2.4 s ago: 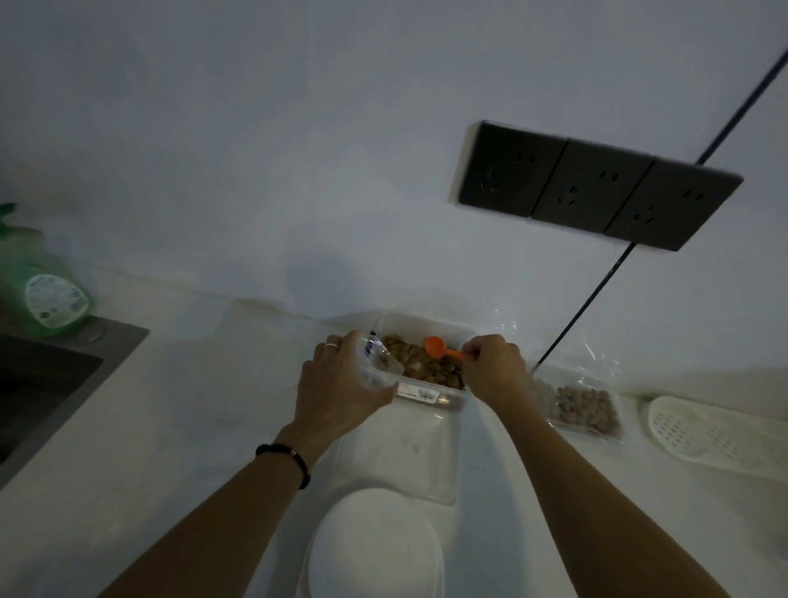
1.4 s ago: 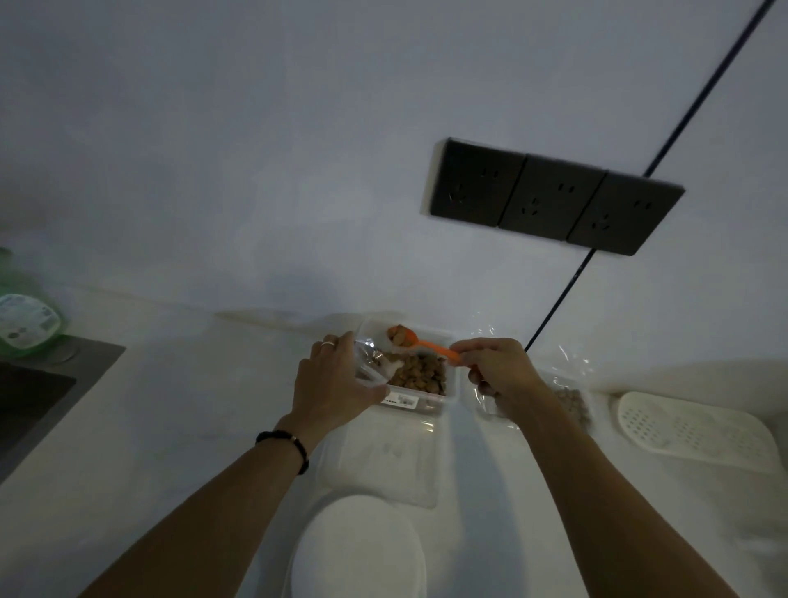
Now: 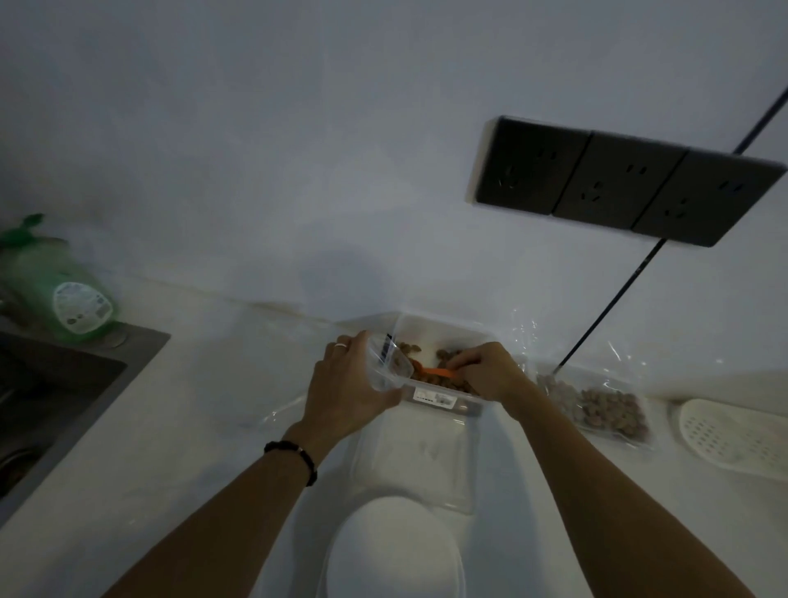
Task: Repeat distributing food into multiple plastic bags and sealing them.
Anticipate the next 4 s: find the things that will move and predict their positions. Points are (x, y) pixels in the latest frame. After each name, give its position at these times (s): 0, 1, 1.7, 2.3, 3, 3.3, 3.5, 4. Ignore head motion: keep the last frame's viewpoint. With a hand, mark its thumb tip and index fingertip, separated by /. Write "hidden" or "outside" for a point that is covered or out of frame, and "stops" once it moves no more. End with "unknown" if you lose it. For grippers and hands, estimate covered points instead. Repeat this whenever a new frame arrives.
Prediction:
orange plastic spoon: (443, 372) (452, 349) (551, 411) outside outside stops
clear plastic zip bag: (382, 364) (407, 357) (438, 380) outside (457, 590) (445, 581) outside outside
left hand: (410, 388)/(371, 332) (441, 368)/(402, 319) (468, 411)/(432, 330) outside/(518, 500) outside/(452, 492) outside/(444, 499) outside/(399, 517) outside
right hand: (464, 375)/(444, 372) (488, 352)/(458, 349) (576, 452)/(566, 434) outside outside/(518, 591) (563, 595)/(548, 582) outside/(558, 586) outside

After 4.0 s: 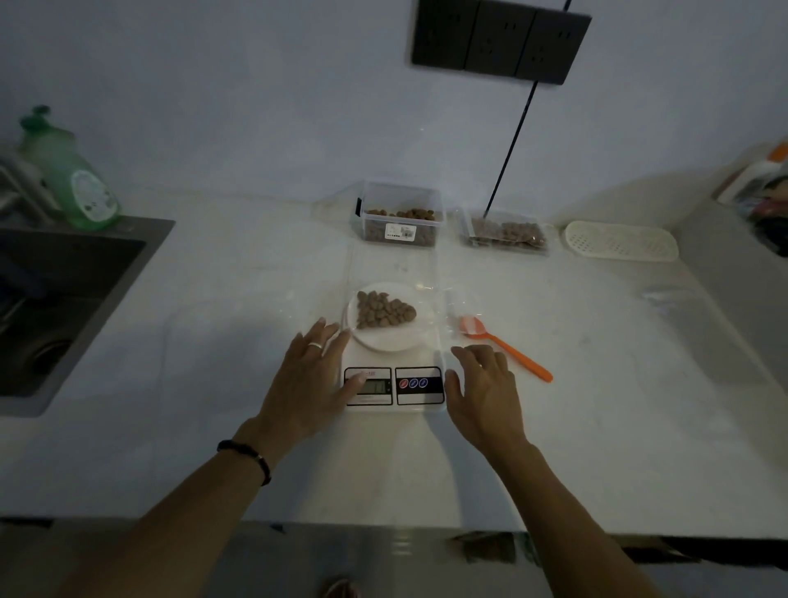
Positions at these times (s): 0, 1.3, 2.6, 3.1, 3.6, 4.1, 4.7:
clear plastic zip bag: (406, 309) (406, 309) (426, 269) (479, 239) (534, 234) (538, 212) (518, 210)
left hand: (363, 371)/(344, 328) (391, 333)/(375, 289) (457, 214)/(452, 223) (504, 183)/(509, 189) (548, 179)/(548, 187) (545, 161)/(550, 172) (498, 202)/(502, 202)
right hand: (450, 374)/(455, 355) (464, 338)/(470, 318) (469, 234)/(461, 241) (524, 195)/(522, 215) (568, 184)/(571, 208) (565, 183)/(563, 193) (562, 183)/(558, 188)

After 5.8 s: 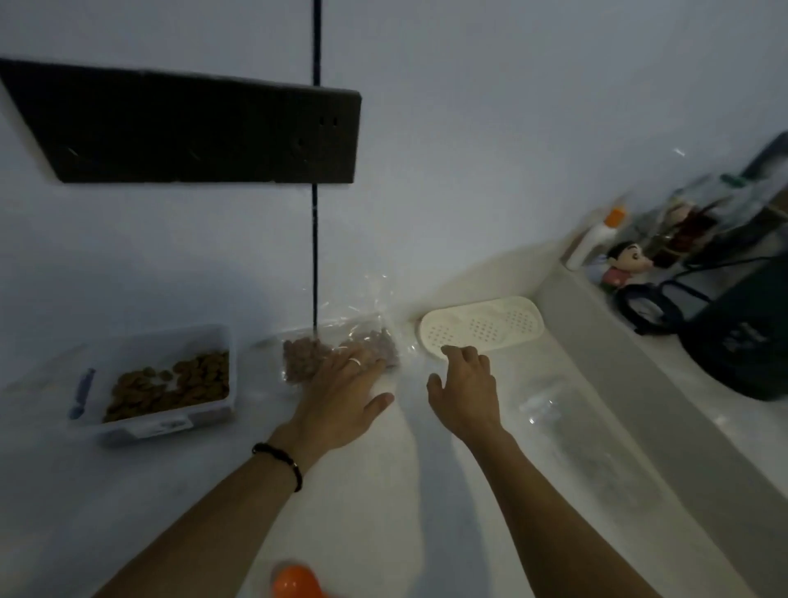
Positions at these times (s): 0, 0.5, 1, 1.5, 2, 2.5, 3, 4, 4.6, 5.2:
clear plastic zip bag: (576, 438) (576, 438) (562, 423) (566, 410) (399, 515) outside outside stops
left hand: (393, 394)/(385, 365) (521, 423)/(504, 393) (539, 429)/(524, 401) (540, 410)/(542, 396) (353, 546)/(347, 514) outside outside outside outside outside
right hand: (434, 371)/(445, 346) (569, 433)/(580, 409) (576, 440)/(583, 407) (581, 393)/(587, 369) (444, 453)/(438, 448) outside outside/(266, 595) outside outside outside

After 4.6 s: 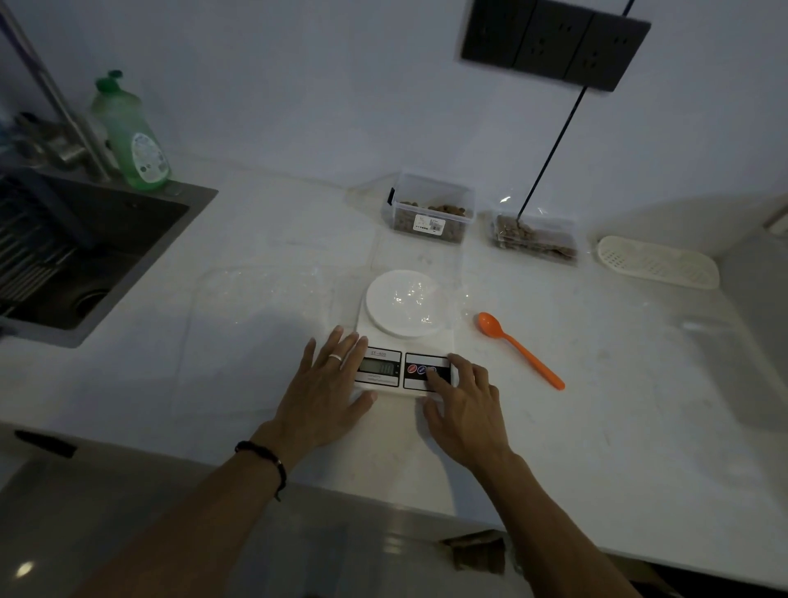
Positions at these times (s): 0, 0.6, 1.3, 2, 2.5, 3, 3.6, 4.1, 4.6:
orange plastic spoon: (521, 349) (521, 349) (521, 349) (521, 349) (521, 349) (521, 349) (521, 350) (525, 281) (492, 214)
clear plastic zip bag: (421, 302) (421, 302) (445, 288) (453, 278) (462, 252) (461, 277) (462, 287) (459, 264) (423, 211)
left hand: (377, 387)/(362, 333) (413, 340)/(396, 289) (454, 314)/(444, 246) (466, 302)/(460, 219) (458, 232)/(458, 233) (476, 303)/(463, 223) (474, 305)/(468, 247) (476, 284)/(461, 226) (437, 228)/(422, 184)
right hand: (426, 402)/(432, 377) (479, 346)/(486, 325) (463, 285)/(458, 279) (470, 274)/(459, 265) (490, 246)/(470, 243) (474, 266)/(462, 251) (493, 326)/(510, 326) (510, 275)/(516, 289) (493, 218)/(484, 230)

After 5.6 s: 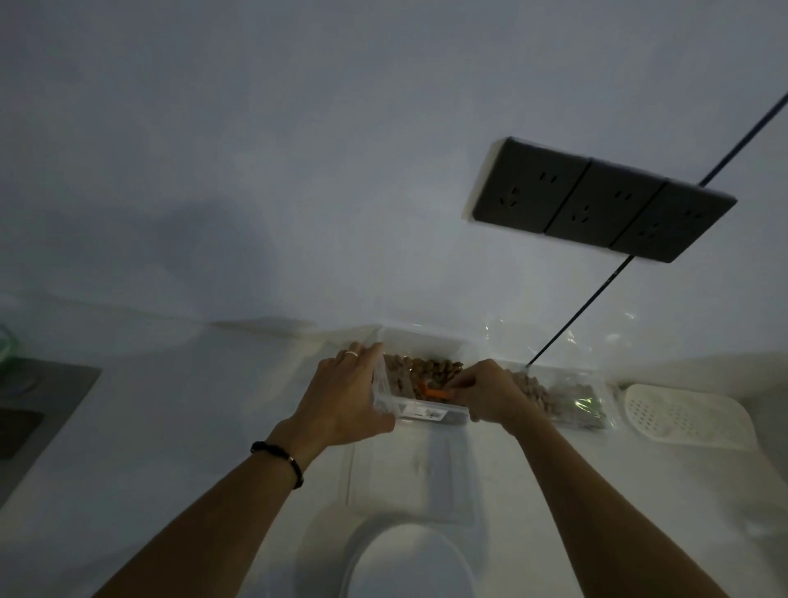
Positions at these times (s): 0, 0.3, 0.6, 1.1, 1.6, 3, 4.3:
orange plastic spoon: (443, 393) (450, 385) (474, 374) (474, 363) (484, 366) (475, 364) (432, 383)
clear plastic zip bag: (385, 386) (386, 378) (398, 373) (416, 368) (397, 360) (418, 366) (367, 365)
left hand: (398, 416)/(386, 347) (395, 409)/(383, 336) (414, 403)/(393, 340) (438, 381)/(409, 318) (413, 376)/(383, 313) (441, 377)/(411, 320) (382, 385)/(351, 319)
right hand: (454, 392)/(448, 398) (460, 388)/(452, 389) (485, 377)/(475, 378) (486, 366)/(469, 358) (499, 364)/(485, 356) (489, 360)/(476, 359) (443, 388)/(431, 382)

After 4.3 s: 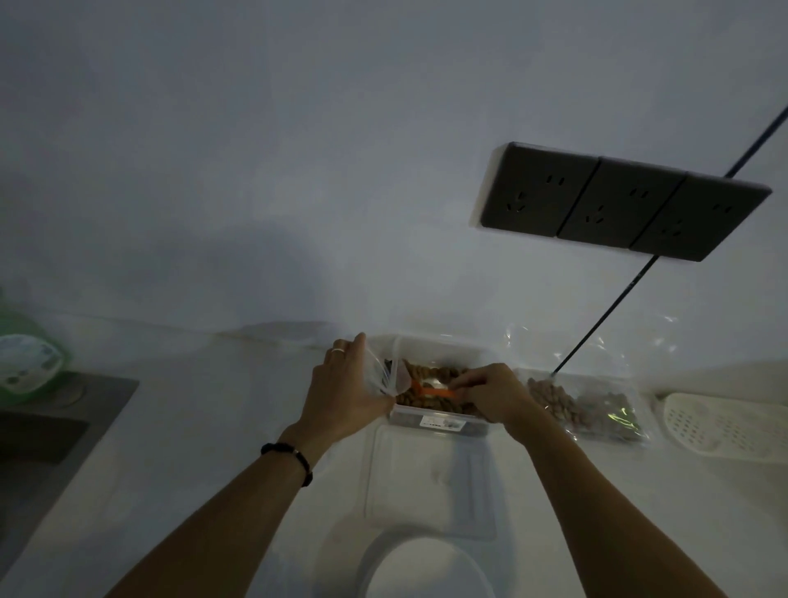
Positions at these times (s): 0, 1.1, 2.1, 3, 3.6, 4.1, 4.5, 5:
orange plastic spoon: (447, 393) (472, 352) (443, 391) (497, 360) (481, 339) (491, 383) (527, 419) (605, 568)
clear plastic zip bag: (382, 375) (423, 372) (386, 371) (417, 368) (413, 370) (406, 374) (439, 403) outside
left hand: (397, 395)/(365, 330) (446, 381)/(410, 313) (407, 384)/(377, 320) (428, 389)/(401, 316) (438, 381)/(404, 310) (431, 387)/(396, 312) (454, 428)/(434, 330) outside/(555, 507)
right hand: (460, 398)/(448, 392) (498, 346)/(478, 344) (454, 394)/(445, 391) (525, 375)/(514, 367) (511, 338)/(493, 334) (511, 394)/(500, 384) (547, 441)/(540, 428) (631, 595)/(618, 580)

